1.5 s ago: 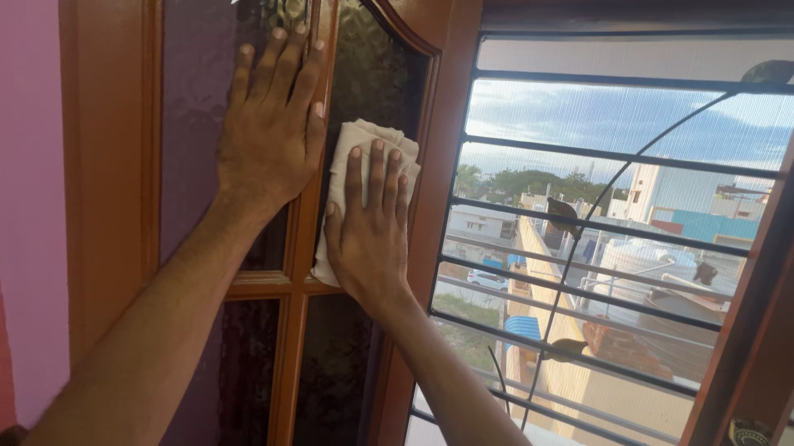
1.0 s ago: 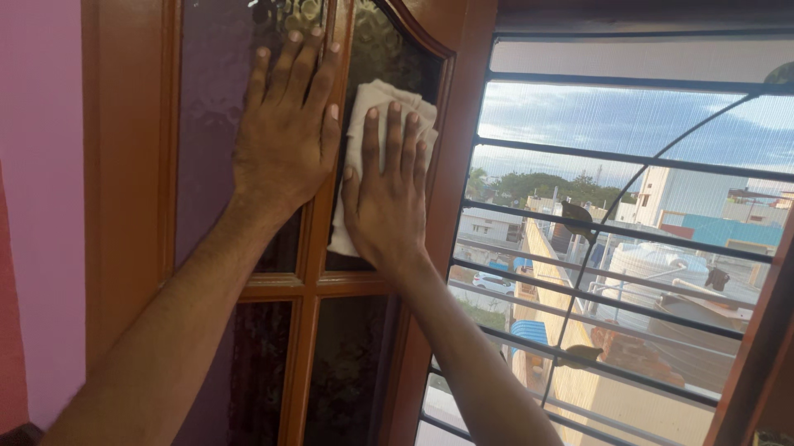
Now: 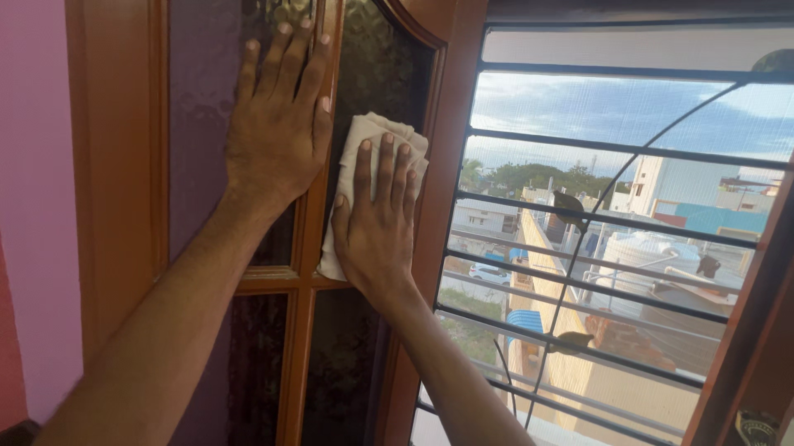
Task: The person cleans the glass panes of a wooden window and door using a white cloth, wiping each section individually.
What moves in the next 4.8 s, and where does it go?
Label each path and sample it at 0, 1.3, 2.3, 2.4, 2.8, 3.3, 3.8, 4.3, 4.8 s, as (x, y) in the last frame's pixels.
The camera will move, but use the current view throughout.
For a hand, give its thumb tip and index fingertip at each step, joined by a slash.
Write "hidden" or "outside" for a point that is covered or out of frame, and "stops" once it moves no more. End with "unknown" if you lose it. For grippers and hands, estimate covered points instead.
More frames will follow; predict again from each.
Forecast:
white cloth: (373, 192) (382, 164) (375, 190) (374, 193) (385, 109) (367, 192) (376, 119) (368, 181) (386, 123)
left hand: (324, 100)/(319, 37) (333, 131)/(319, 66) (328, 134)/(318, 71) (328, 134)/(318, 71) (330, 133)/(320, 68) (326, 133)/(316, 69) (328, 130)/(316, 65) (327, 133)/(315, 67) (334, 132)/(326, 67)
right hand: (344, 196)/(372, 144) (349, 168)/(374, 115) (343, 194)/(368, 138) (342, 196)/(365, 141) (354, 112)/(382, 50) (337, 193)/(361, 138) (342, 121)/(367, 61) (336, 185)/(359, 129) (350, 122)/(378, 66)

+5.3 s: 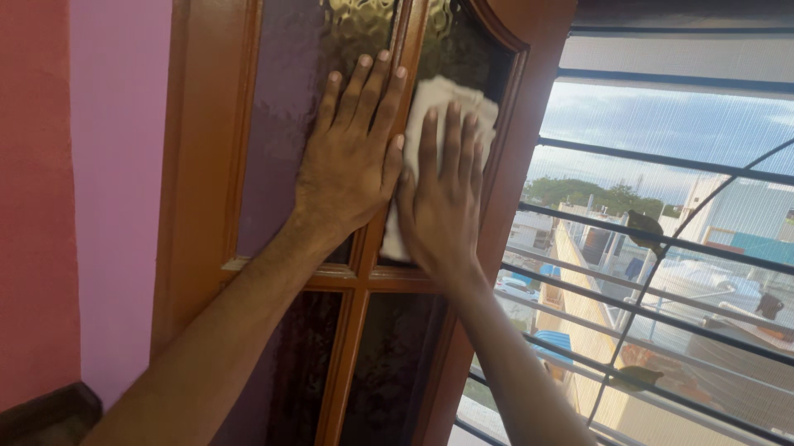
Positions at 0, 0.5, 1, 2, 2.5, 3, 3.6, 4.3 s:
white cloth: (440, 167) (460, 113) (458, 158) (419, 143) (360, 111) (355, 111) (346, 115) (340, 172)
left hand: (398, 135)/(396, 70) (402, 137)/(401, 73) (413, 130)/(410, 60) (403, 75)/(392, 87) (333, 30)/(313, 14) (371, 60)/(377, 31) (383, 114)/(384, 40) (372, 172)/(372, 95)
right hand: (407, 166)/(436, 110) (423, 111)/(456, 53) (404, 167)/(449, 96) (446, 213)/(462, 114) (465, 203)/(464, 147) (454, 151)/(469, 80) (429, 125)/(454, 67) (430, 143)/(452, 84)

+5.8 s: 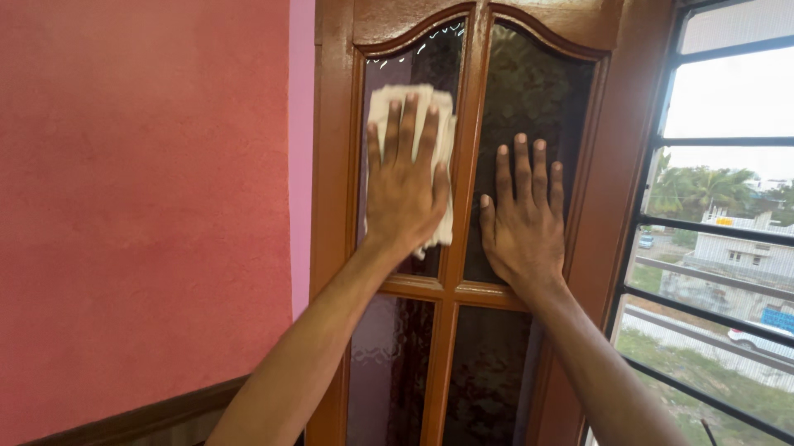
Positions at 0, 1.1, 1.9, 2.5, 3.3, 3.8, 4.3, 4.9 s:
white cloth: (409, 168) (404, 148) (402, 203) (404, 169) (408, 135) (398, 199) (408, 131) (402, 184)
left hand: (441, 165)/(430, 107) (437, 147)/(422, 83) (432, 205)/(426, 147) (438, 173)/(427, 112) (438, 137)/(424, 73) (429, 201)/(419, 142) (439, 135)/(427, 69) (436, 188)/(432, 128)

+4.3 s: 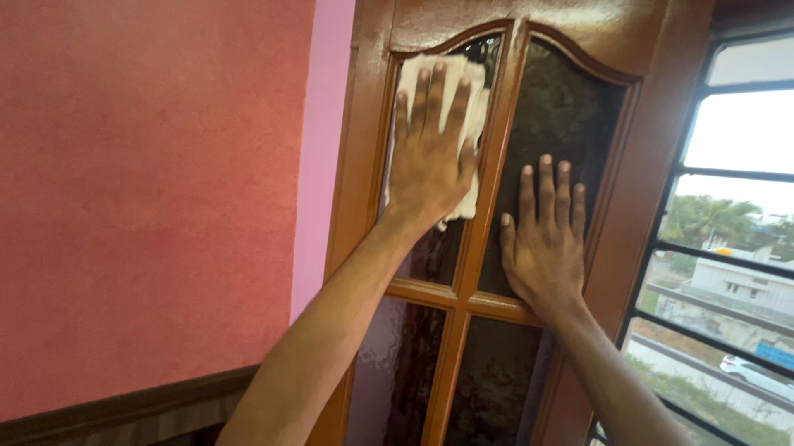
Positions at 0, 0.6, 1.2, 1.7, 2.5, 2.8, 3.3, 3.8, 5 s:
white cloth: (437, 140) (427, 192) (423, 206) (437, 146) (423, 199) (434, 132) (420, 222) (434, 135) (412, 186)
left hand: (468, 146)/(462, 80) (461, 198)/(462, 139) (455, 216)/(465, 159) (471, 152)/(478, 93) (458, 203)/(459, 145) (467, 137)/(468, 75) (452, 229)/(455, 175) (474, 140)/(471, 81) (428, 196)/(417, 135)
right hand: (506, 216)/(529, 169) (509, 215)/(532, 169) (509, 216)/(533, 170) (507, 215)/(531, 169) (507, 217)/(530, 170) (506, 217)/(527, 171) (509, 218)/(531, 172) (505, 219)/(528, 174) (492, 233)/(516, 184)

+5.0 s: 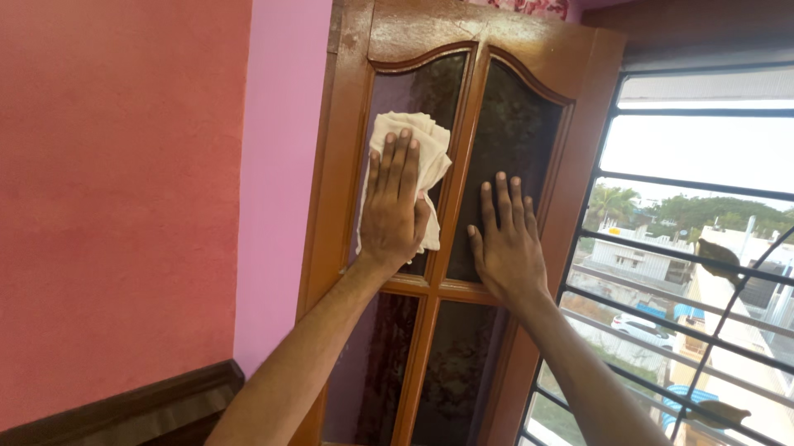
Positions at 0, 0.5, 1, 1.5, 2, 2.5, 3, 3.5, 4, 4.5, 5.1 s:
white cloth: (404, 186) (459, 177) (471, 185) (512, 174) (524, 188) (508, 203) (507, 214) (504, 163) (495, 208) (498, 260) (463, 423)
left hand: (418, 194)/(411, 140) (488, 192)/(486, 133) (501, 199)/(514, 151) (543, 175)/(543, 120) (536, 167)/(532, 118) (500, 175)/(509, 123) (415, 168)/(421, 122) (418, 182)/(415, 134) (416, 183)/(414, 139) (392, 337)/(398, 296) (383, 377)/(388, 345)
right hand: (471, 226)/(490, 183) (468, 238)/(494, 189) (470, 235)/(491, 199) (462, 253)/(483, 224) (508, 298)/(502, 282) (507, 175)/(513, 136) (465, 207)/(499, 162) (471, 151)/(497, 106) (460, 201)/(489, 156) (482, 276)/(462, 211) (448, 441)/(436, 385)

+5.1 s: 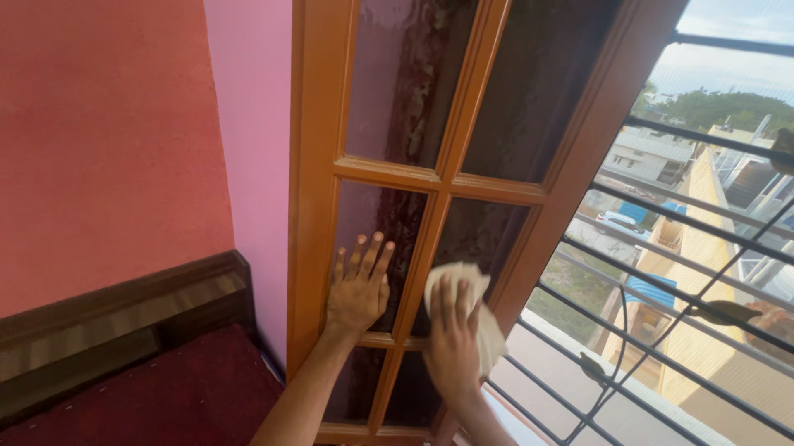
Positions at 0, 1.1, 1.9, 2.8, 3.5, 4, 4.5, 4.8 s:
white cloth: (464, 320) (465, 342) (461, 342) (461, 323) (454, 346) (465, 291) (445, 368) (429, 326)
left hand: (384, 276)/(390, 246) (381, 280)/(384, 248) (380, 276)/(382, 245) (378, 274)/(382, 243) (379, 276)/(381, 244) (377, 277)/(380, 245) (381, 279)/(384, 247) (379, 278)/(382, 278)
right hand: (447, 333)/(439, 285) (451, 353)/(442, 306) (443, 353)/(438, 304) (447, 336)/(439, 286) (438, 359)/(432, 310) (449, 303)/(448, 251) (436, 381)/(423, 316) (418, 339)/(412, 287)

